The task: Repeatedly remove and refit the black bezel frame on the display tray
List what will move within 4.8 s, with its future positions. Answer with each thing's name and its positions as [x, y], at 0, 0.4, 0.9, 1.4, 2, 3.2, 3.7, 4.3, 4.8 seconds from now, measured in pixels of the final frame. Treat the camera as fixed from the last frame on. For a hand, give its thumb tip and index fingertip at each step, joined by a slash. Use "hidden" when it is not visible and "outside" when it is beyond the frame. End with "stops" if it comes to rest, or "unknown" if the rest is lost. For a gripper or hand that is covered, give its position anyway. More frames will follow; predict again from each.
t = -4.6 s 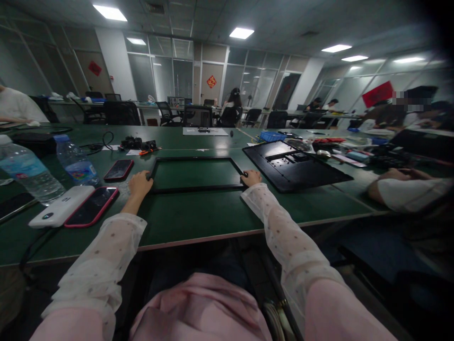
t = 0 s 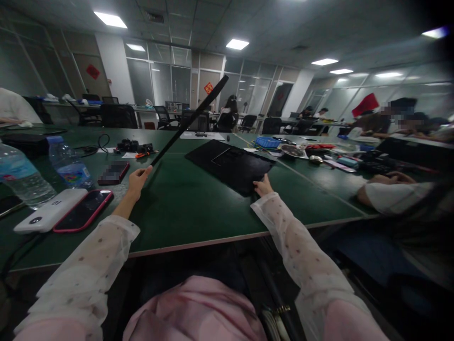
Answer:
black rectangular bezel frame: [190, 121] [198, 129] [194, 166] [194, 167] [192, 168] [191, 169] [192, 169] [192, 169] [192, 165]
left hand: [152, 168]/[149, 174] [152, 168]/[147, 169] [163, 180]/[155, 178] [162, 180]/[156, 186] [146, 177]/[143, 176] [147, 179]/[139, 173] [146, 179]/[141, 173] [146, 179]/[142, 173] [145, 177]/[144, 168]

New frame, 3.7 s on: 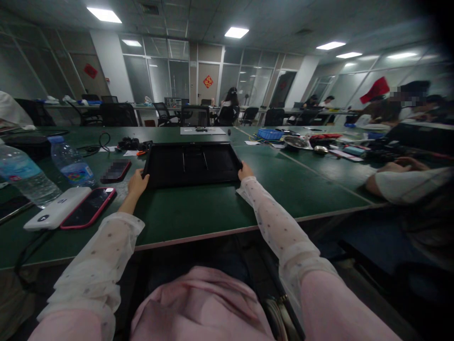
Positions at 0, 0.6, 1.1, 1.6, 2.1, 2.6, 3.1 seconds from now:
left hand: [148, 175]/[143, 170] [148, 175]/[143, 169] [146, 173]/[145, 165] [147, 175]/[144, 167] [148, 174]/[141, 169] [145, 173]/[142, 169] [137, 166]/[134, 175]
right hand: [240, 170]/[241, 161] [242, 169]/[240, 165] [242, 167]/[242, 162] [241, 168]/[241, 164] [240, 167]/[242, 164] [242, 165]/[244, 163] [249, 161]/[250, 162]

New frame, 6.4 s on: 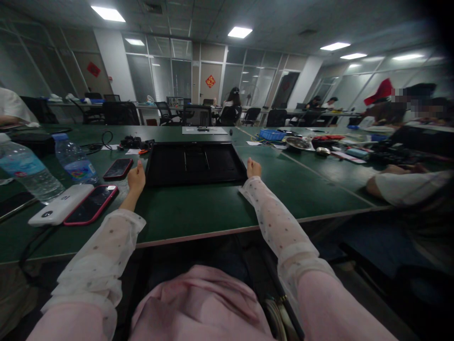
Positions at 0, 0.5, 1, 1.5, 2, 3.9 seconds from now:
black rectangular bezel frame: [194, 163] [194, 163] [194, 162] [196, 139] [194, 162] [204, 159]
black plastic display tray: [195, 164] [195, 164] [195, 164] [195, 164] [195, 164] [204, 160]
left hand: [140, 163]/[144, 175] [135, 163]/[143, 168] [149, 172]/[147, 170] [142, 161]/[137, 151] [148, 173]/[150, 171] [146, 173]/[141, 169]
right hand: [249, 157]/[248, 168] [251, 159]/[249, 163] [242, 168]/[240, 162] [254, 156]/[259, 145] [241, 168]/[242, 161] [244, 166]/[245, 158]

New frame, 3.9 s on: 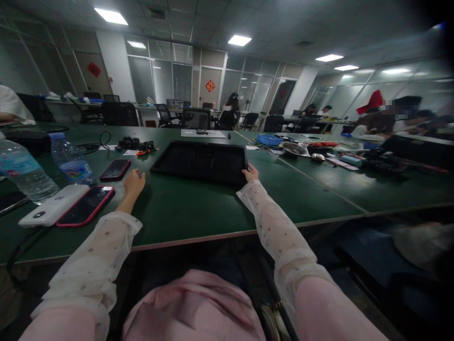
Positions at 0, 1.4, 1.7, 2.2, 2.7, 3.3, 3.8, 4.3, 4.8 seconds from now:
black rectangular bezel frame: [203, 162] [281, 163] [282, 155] [237, 138] [193, 149] [193, 163] [193, 171] [194, 176] [193, 176]
black plastic display tray: [203, 163] [281, 165] stops
left hand: [143, 174]/[139, 171] [147, 179]/[145, 183] [148, 179]/[146, 183] [147, 177]/[145, 178] [147, 166]/[136, 159] [149, 172]/[146, 169] [149, 178]/[147, 178] [150, 179]/[147, 178] [149, 178]/[145, 173]
right hand: [242, 170]/[243, 162] [276, 170]/[284, 162] [282, 170]/[302, 160] [256, 157]/[261, 144] [251, 160]/[257, 150] [244, 169]/[245, 162] [243, 176]/[242, 171] stops

